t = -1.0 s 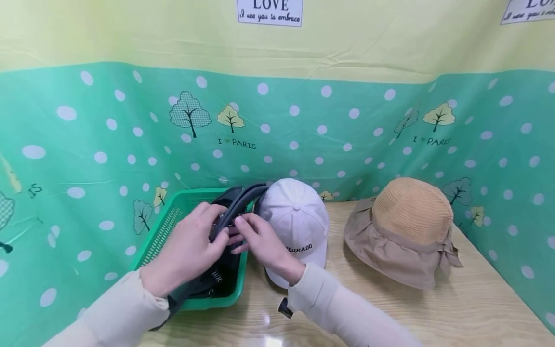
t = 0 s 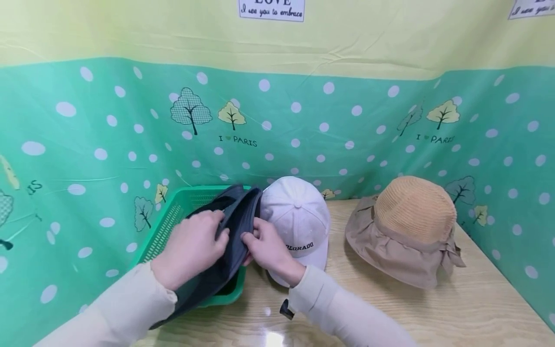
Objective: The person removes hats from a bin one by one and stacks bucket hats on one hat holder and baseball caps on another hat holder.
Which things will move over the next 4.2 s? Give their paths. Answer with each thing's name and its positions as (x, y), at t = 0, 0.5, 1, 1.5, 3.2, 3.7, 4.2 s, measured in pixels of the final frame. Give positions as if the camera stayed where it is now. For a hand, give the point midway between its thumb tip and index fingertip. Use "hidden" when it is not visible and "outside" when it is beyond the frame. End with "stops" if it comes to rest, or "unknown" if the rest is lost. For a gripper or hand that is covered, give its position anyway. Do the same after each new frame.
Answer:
dark gray wide-brim bucket hat: (217, 253) (200, 224) (199, 232) (199, 228) (180, 231) (184, 242) (181, 243)
left hand: (219, 229) (143, 185) (124, 194) (125, 182) (100, 240) unknown
right hand: (236, 233) (260, 233) (271, 260) (270, 258) (247, 233) (246, 233) (246, 227)

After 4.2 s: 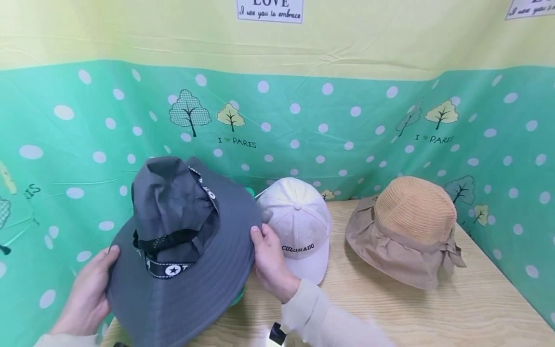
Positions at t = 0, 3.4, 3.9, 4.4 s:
dark gray wide-brim bucket hat: (180, 246) (410, 226) (404, 234) (405, 235)

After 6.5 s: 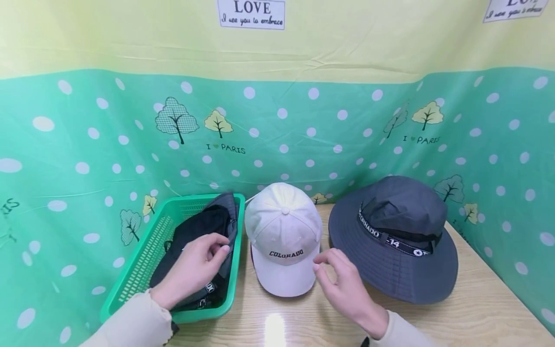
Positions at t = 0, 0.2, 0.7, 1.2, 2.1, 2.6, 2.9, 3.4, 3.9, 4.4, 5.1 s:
black Colorado baseball cap: (191, 243) (191, 243) (191, 243) (190, 245) (188, 248) (181, 241) (180, 240) (180, 239) (193, 252) (193, 250) (232, 220)
left hand: (225, 248) (210, 240) (190, 229) unknown
right hand: (312, 267) (292, 270) (246, 279) (229, 279) (226, 286) (227, 282) (227, 282) (230, 275) (227, 266) (229, 255) (272, 230)

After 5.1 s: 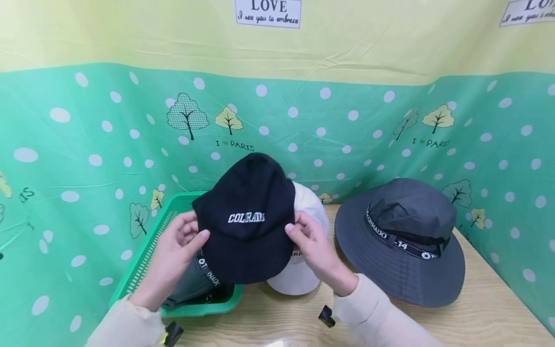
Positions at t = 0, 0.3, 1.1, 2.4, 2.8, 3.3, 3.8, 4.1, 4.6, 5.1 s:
black Colorado baseball cap: (247, 218) (269, 192) (291, 201) (294, 237) stops
left hand: (201, 222) (221, 191) (246, 198) (257, 245) (262, 259) (262, 262) (262, 261) (261, 264) (267, 282) (258, 280)
right hand: (282, 228) (305, 200) (319, 210) (324, 252) (322, 255) (319, 256) (317, 256) (319, 260) (322, 284) (306, 283)

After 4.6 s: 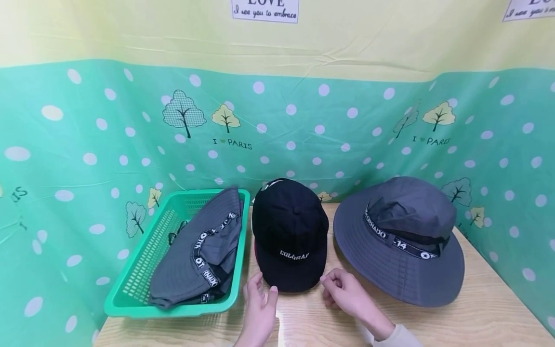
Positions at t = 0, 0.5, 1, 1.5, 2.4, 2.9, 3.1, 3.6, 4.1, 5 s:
left hand: (265, 282) (254, 281) (224, 249) (203, 228) (185, 228) (182, 232) (185, 230) (187, 232) (180, 232) (179, 237)
right hand: (320, 284) (304, 284) (275, 282) (251, 283) (229, 288) stops

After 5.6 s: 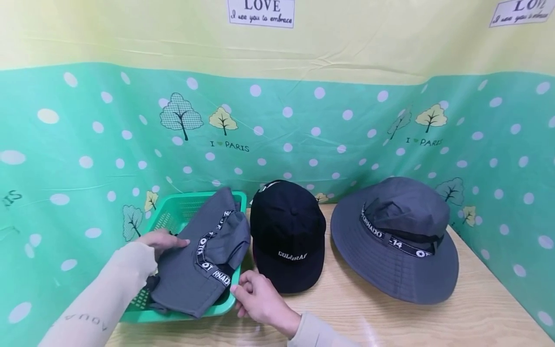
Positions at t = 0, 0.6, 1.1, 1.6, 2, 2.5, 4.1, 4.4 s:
dark gray wide-brim bucket hat: (203, 254) (200, 253) (198, 249) (186, 227) (189, 237) (215, 254) (198, 243) (194, 241)
left hand: (173, 242) (163, 235) (162, 223) (151, 194) (173, 203) (219, 217) unknown
right hand: (228, 292) (228, 291) (228, 291) (238, 274) (231, 251) (233, 207) (276, 260) (271, 256)

